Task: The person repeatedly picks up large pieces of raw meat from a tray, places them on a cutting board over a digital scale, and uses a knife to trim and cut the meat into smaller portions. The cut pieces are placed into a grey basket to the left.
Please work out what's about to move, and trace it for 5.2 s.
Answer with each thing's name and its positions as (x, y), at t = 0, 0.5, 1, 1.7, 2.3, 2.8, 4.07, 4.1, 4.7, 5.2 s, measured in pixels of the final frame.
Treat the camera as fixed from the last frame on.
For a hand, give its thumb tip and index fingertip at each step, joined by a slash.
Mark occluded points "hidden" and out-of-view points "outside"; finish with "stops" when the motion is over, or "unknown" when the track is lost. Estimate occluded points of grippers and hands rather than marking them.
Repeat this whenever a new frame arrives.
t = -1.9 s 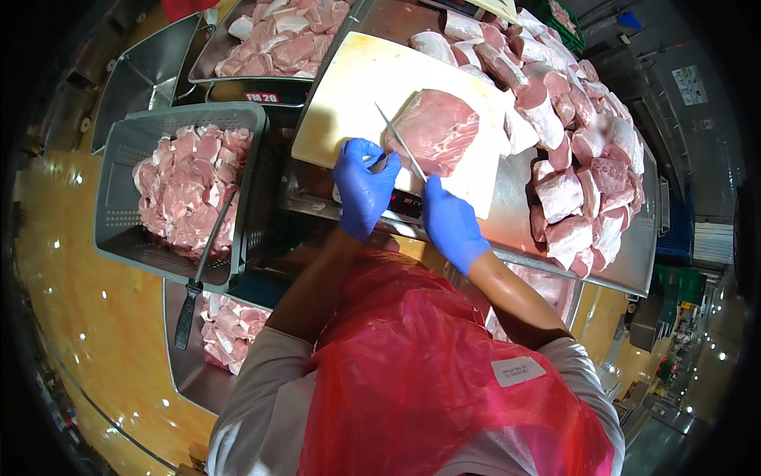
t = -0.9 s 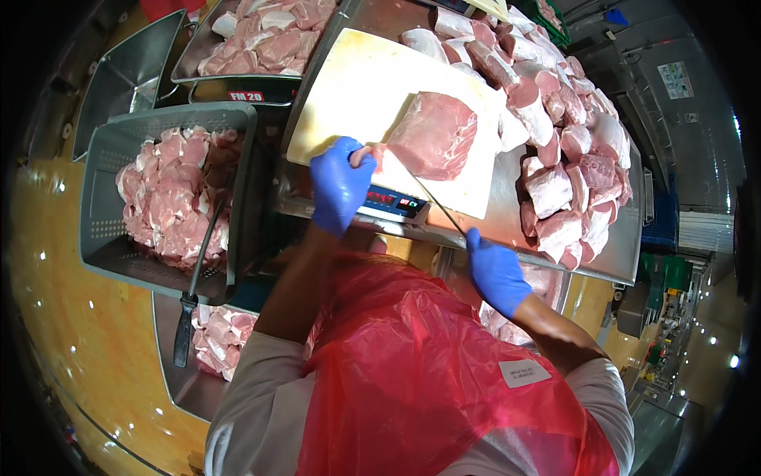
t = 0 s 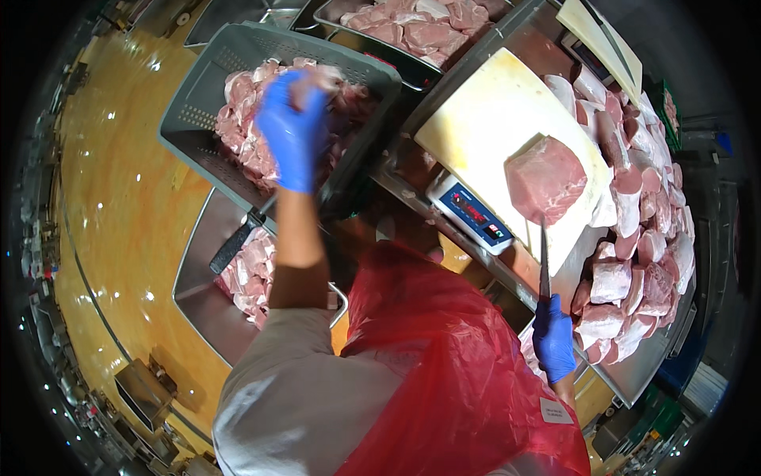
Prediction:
large black-handled knife: (545, 271) (628, 221) (601, 218) (529, 208) (546, 193) (541, 231) (612, 225) (615, 223) (597, 188) (618, 204)
left hand: (326, 85)/(315, 80) (414, 76)/(417, 58) (500, 155)/(501, 135) (504, 201)/(507, 198) (516, 196)/(507, 188) (494, 203)/(479, 201) (436, 52)/(436, 36) (454, 57)/(455, 43) (509, 146)/(511, 134) (507, 135)/(508, 124)
right hand: (540, 305)/(544, 303) (610, 244)/(606, 243) (588, 234)/(585, 235) (538, 238)/(543, 231) (541, 232)/(561, 196) (566, 275)/(553, 239) (597, 240)/(627, 221) (601, 237)/(631, 218) (592, 187)/(618, 169) (614, 201)/(639, 183)

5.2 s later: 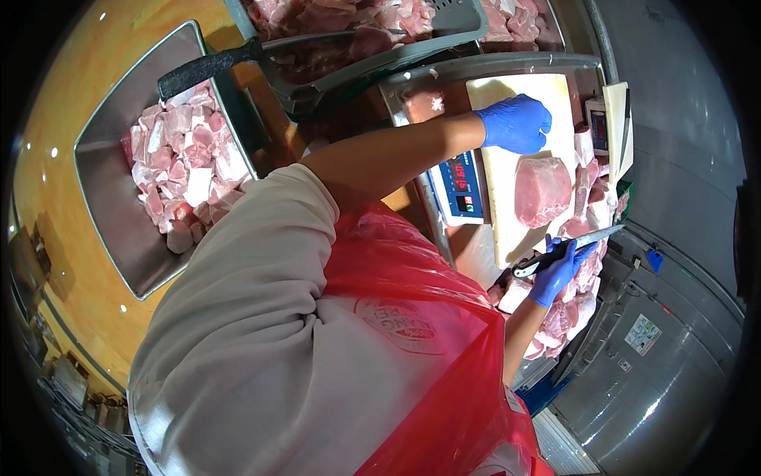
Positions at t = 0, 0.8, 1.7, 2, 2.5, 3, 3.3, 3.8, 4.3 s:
large black-handled knife: (571, 245) (573, 237) (532, 317) (476, 334) (423, 361) (470, 340) (503, 301) (567, 239) (566, 219)
short pork loin chunk: (542, 190) (542, 190) (559, 61) hidden hidden hidden hidden hidden hidden
long pork loin with fat cap: (561, 241) (561, 241) (561, 241) (561, 241) (552, 227) (611, 256) (565, 203) (561, 186) (553, 176)
left hand: (538, 139)/(541, 132) (549, 151)/(543, 146) (559, 34)/(567, 43) (584, 216)/(587, 211) (558, 226)/(571, 200) (612, 241)/(632, 239) (509, 200)/(543, 205) (521, 191)/(540, 155) (527, 176)/(555, 134)
right hand: (571, 240)/(594, 241) (577, 230)/(594, 222) (530, 315)/(543, 319) (472, 330)/(473, 324) (422, 357)/(422, 353) (464, 337)/(464, 331) (496, 300)/(497, 292) (555, 245)/(547, 239) (543, 233)/(581, 223)

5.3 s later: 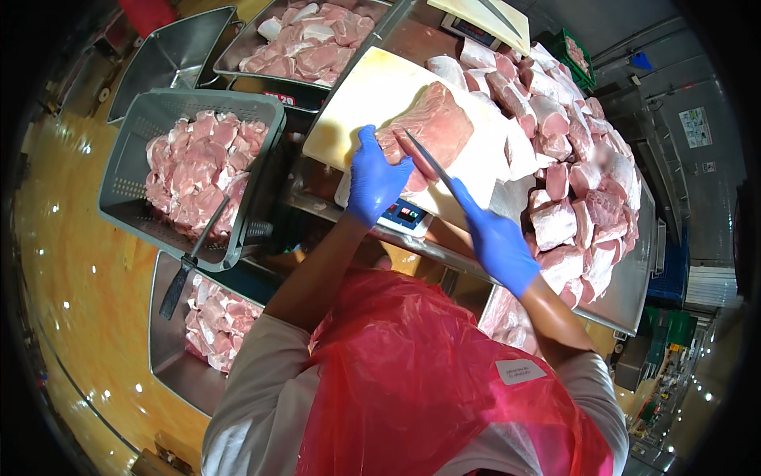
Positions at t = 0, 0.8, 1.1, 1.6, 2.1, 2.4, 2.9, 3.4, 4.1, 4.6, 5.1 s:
large black-handled knife: (442, 176) (435, 190) (387, 151) (500, 165) (407, 125) (426, 189) (428, 164) (494, 231) (528, 126) (406, 130) (436, 175)
long pork loin with fat cap: (429, 131) (431, 132) (431, 132) (431, 132) (443, 132) (441, 134) (443, 137) (444, 141) (460, 147) (457, 143) (452, 145)
round pork end slice: (407, 170) (375, 180) (332, 169) hidden hidden hidden hidden hidden hidden hidden hidden
left hand: (400, 158)/(375, 132) (363, 174)/(364, 161) (313, 160)/(320, 137) (371, 143)/(378, 119) (397, 161)/(395, 151) (389, 162)/(387, 159) (419, 191)/(421, 181) (331, 172)/(327, 167) (398, 163)/(404, 149) (404, 165)/(402, 158) (403, 175)/(403, 163)
right hand: (471, 229)/(457, 179) (477, 243)/(456, 201) (421, 184)/(398, 141) (495, 195)/(514, 152) (417, 192)/(422, 133) (450, 240)/(438, 192) (456, 220)/(443, 171) (526, 261)/(510, 231) (518, 133)/(547, 116) (420, 193)/(421, 140) (448, 240)/(448, 181)

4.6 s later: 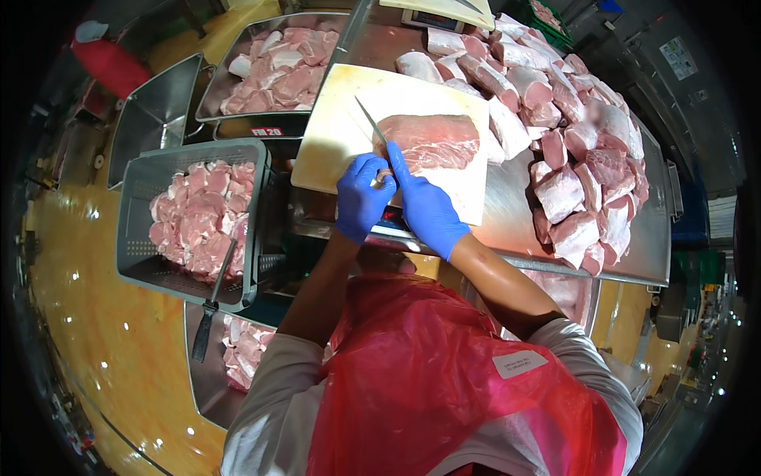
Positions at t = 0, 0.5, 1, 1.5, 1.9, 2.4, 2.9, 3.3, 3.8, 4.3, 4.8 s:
large black-handled knife: (383, 139) (421, 177) (439, 221) (477, 104) (394, 145) (459, 210) (401, 168) (443, 185) (458, 213) (424, 166) (473, 158)
small pork trimming: hidden (385, 181) (295, 152) hidden hidden hidden hidden hidden hidden hidden hidden
small pork trimming: hidden hidden hidden hidden hidden hidden hidden (399, 178) (249, 198) hidden hidden
left hand: (389, 174)/(385, 167) (392, 183)/(388, 172) (302, 176)/(295, 171) (393, 168)/(396, 140) (394, 176)/(391, 168) (382, 163)/(371, 150) (384, 174)/(380, 175) (400, 178)/(391, 159) (231, 185)/(229, 187) (350, 180)/(347, 169) (443, 193)/(445, 186)
right hand: (413, 197)/(400, 145) (447, 238)/(433, 180) (488, 269)/(457, 229) (467, 112)/(492, 86) (432, 203)/(409, 155) (499, 263)/(476, 216) (422, 221)/(412, 173) (469, 243)/(451, 192) (484, 251)/(473, 207) (471, 194)/(438, 169) (489, 193)/(483, 161)

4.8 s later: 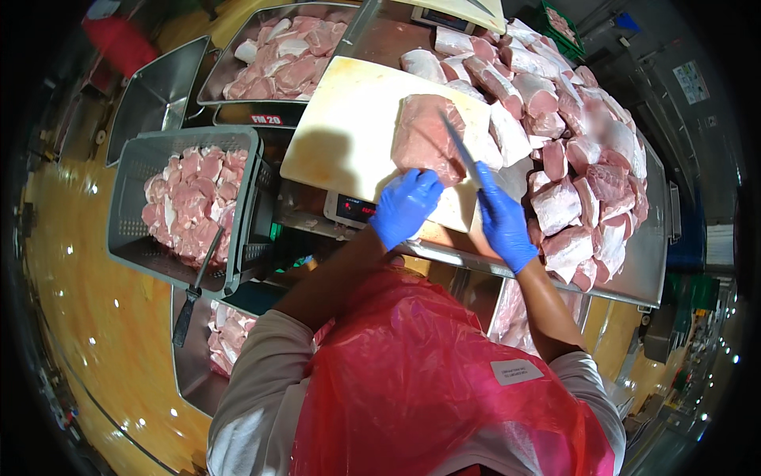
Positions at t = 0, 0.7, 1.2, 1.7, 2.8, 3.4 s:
large black-handled knife: (468, 163) (373, 151) (483, 224) (484, 140) (434, 203) (384, 164)
long pork loin with fat cap: (429, 139) (419, 135) (421, 142) (424, 132) (408, 133) (408, 133)
left hand: (434, 196)/(437, 189) (393, 200)/(391, 191) (193, 184)/(185, 179) (434, 167)/(425, 153) (363, 176)/(356, 167) (370, 181)/(366, 170)
right hand: (482, 201)/(478, 167) (407, 200)/(382, 155) (498, 260)/(496, 220) (479, 170)/(499, 128) (485, 253)/(451, 212) (422, 211)/(394, 168)

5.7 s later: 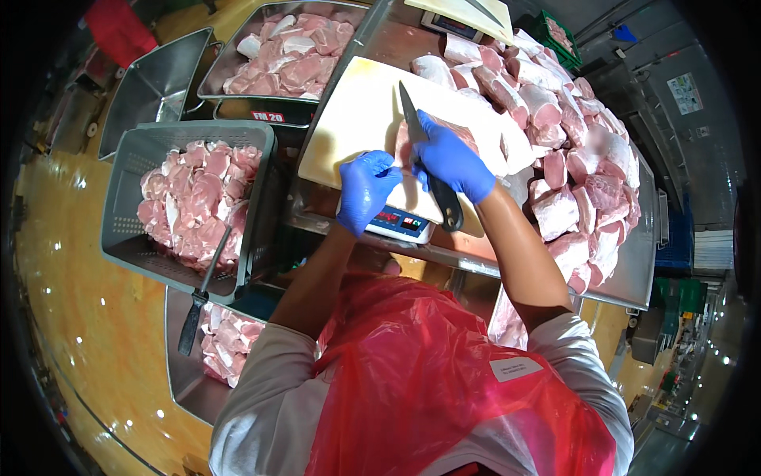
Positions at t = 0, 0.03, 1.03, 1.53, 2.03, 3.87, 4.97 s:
large black-handled knife: (422, 145) (423, 150) (402, 146) (425, 179) (443, 215) (493, 153) (552, 261)
small pork trimming: hidden hidden (393, 155) (370, 170) hidden hidden hidden
left hand: (396, 169)/(393, 168) (396, 168)/(393, 167) (397, 159)/(392, 161) (384, 175)/(380, 148) (385, 172)/(384, 169) (386, 142)/(390, 129) (509, 138)/(503, 123)
right hand: (421, 150)/(416, 124) (420, 155)/(411, 132) (413, 181)/(408, 132) (454, 238)/(439, 185) (477, 264)/(452, 223) (489, 152)/(479, 151) (541, 266)/(536, 267)

